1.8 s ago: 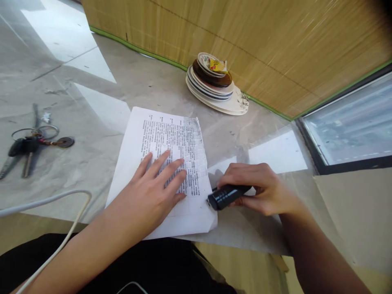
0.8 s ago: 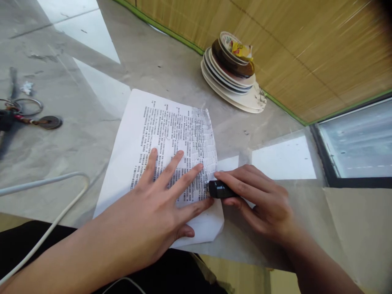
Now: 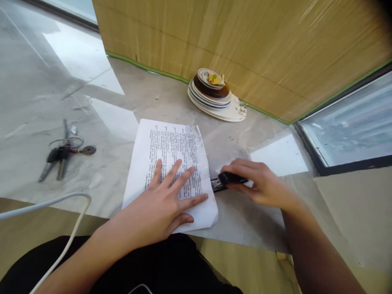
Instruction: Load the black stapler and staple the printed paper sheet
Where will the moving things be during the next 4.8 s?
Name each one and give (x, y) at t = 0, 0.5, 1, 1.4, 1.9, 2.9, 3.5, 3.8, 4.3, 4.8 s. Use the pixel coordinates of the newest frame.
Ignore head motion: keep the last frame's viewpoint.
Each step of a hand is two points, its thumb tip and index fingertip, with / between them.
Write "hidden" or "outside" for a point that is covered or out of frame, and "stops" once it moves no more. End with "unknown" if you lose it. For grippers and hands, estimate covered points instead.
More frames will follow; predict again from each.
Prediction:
black stapler: (229, 180) (178, 131) (229, 162) (205, 155) (156, 143) (192, 155) (189, 155) (190, 157) (180, 174) (191, 158)
printed paper sheet: (171, 174) (171, 174) (215, 194) (190, 185) (139, 182) (184, 190) stops
left hand: (189, 214)/(207, 195) (178, 192)/(190, 176) (172, 201)/(186, 184) (155, 202)/(171, 186) (129, 189)/(146, 191) (168, 186)/(164, 161) (167, 188)/(155, 149) (142, 165)/(137, 141) (143, 159)/(154, 152) (137, 158)/(138, 148)
right hand: (229, 183)/(221, 172) (173, 133)/(175, 122) (239, 143)/(233, 141) (201, 140)/(196, 128) (145, 131)/(134, 128) (196, 160)/(191, 142) (209, 148)/(203, 137) (199, 164)/(192, 156) (198, 185)/(173, 198) (197, 162)/(198, 151)

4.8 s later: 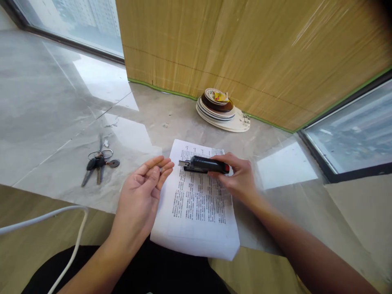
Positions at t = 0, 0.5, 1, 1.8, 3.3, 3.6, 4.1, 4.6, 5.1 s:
left hand: (162, 166)/(162, 158) (210, 203)/(200, 184) (186, 180)/(184, 177) (170, 136)/(167, 130) (189, 159)/(189, 158) (191, 169)/(191, 167) (189, 163)/(190, 163) stops
right hand: (210, 170)/(211, 160) (203, 203)/(196, 202) (240, 145)/(238, 146) (206, 170)/(202, 155) stops

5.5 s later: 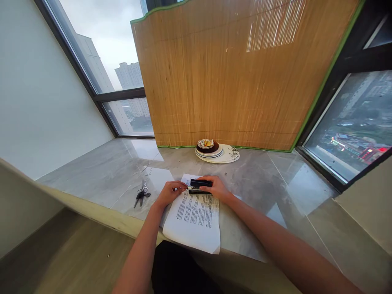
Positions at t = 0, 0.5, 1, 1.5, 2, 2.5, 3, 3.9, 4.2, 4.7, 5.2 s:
black stapler: (201, 186) (196, 192) (208, 190) (247, 201) (244, 208) (235, 207) (234, 210) (234, 210) (251, 193) (210, 194) (234, 201)
printed paper sheet: (196, 211) (196, 211) (196, 211) (205, 205) (204, 207) (208, 213) (208, 213) (208, 213) (208, 213) (208, 213) (227, 218)
left hand: (184, 189)/(187, 190) (186, 192)/(186, 188) (190, 193)/(193, 191) (198, 201)/(204, 195) (208, 216)/(223, 212) (211, 225)/(228, 217) (213, 227)/(227, 216) (212, 225)/(227, 217) (213, 225)/(227, 221) (162, 188)/(164, 185) (158, 189)/(160, 191)
right hand: (198, 187)/(196, 181) (192, 196)/(189, 188) (207, 194)/(204, 185) (247, 204)/(241, 195) (247, 214)/(235, 203) (243, 211)/(227, 202) (245, 213)/(225, 204) (242, 213)/(226, 206) (255, 191)/(248, 181) (209, 196)/(204, 186) (232, 181)/(227, 176)

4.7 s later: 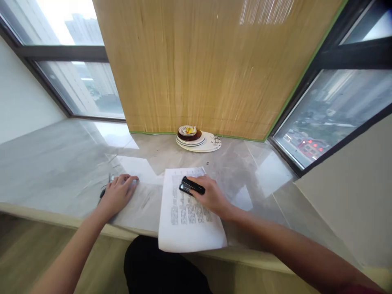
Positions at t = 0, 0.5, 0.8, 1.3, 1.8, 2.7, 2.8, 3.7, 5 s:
black stapler: (192, 187) (214, 190) (200, 185) (166, 181) (192, 188) (179, 187) (179, 185) (181, 185) (188, 187)
printed paper sheet: (189, 207) (206, 207) (195, 199) (159, 196) (186, 205) (193, 215) stops
left hand: (135, 183)/(137, 178) (129, 185)/(132, 186) (128, 185)/(130, 188) (124, 185)/(126, 189) (173, 199)/(175, 187) (171, 201)/(170, 193) (171, 201)/(170, 193) (161, 183)/(163, 184) (185, 182)/(184, 179)
right hand: (190, 189)/(185, 179) (213, 171)/(208, 166) (189, 169)/(187, 163) (161, 171)/(159, 161) (189, 180)/(191, 178) (190, 180)/(183, 178) (189, 182)/(182, 177) (191, 190)/(183, 188) (199, 190)/(193, 186)

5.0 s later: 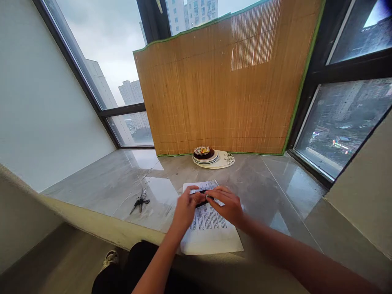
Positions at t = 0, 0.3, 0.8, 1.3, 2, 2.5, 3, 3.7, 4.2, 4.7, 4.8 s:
left hand: (198, 191)/(198, 189) (180, 174)/(178, 171) (183, 184)/(181, 180) (187, 190)/(188, 190) (189, 197)/(188, 196) (190, 205)/(187, 201) (191, 206)/(190, 203) (192, 207)/(187, 197) (192, 205)/(188, 196) (191, 204)/(190, 200) (191, 204)/(190, 201)
right hand: (210, 198)/(205, 194) (226, 178)/(224, 181) (222, 177)/(217, 177) (204, 199)/(201, 193) (204, 199)/(202, 193) stops

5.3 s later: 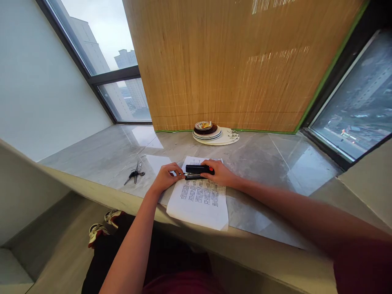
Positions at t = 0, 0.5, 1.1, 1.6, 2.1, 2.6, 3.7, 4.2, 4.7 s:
left hand: (186, 176)/(184, 176) (186, 177)/(184, 173) (185, 177)/(185, 177) (181, 176)/(184, 175) (184, 178)/(186, 178) (181, 169)/(180, 171) (185, 174)/(187, 172) stops

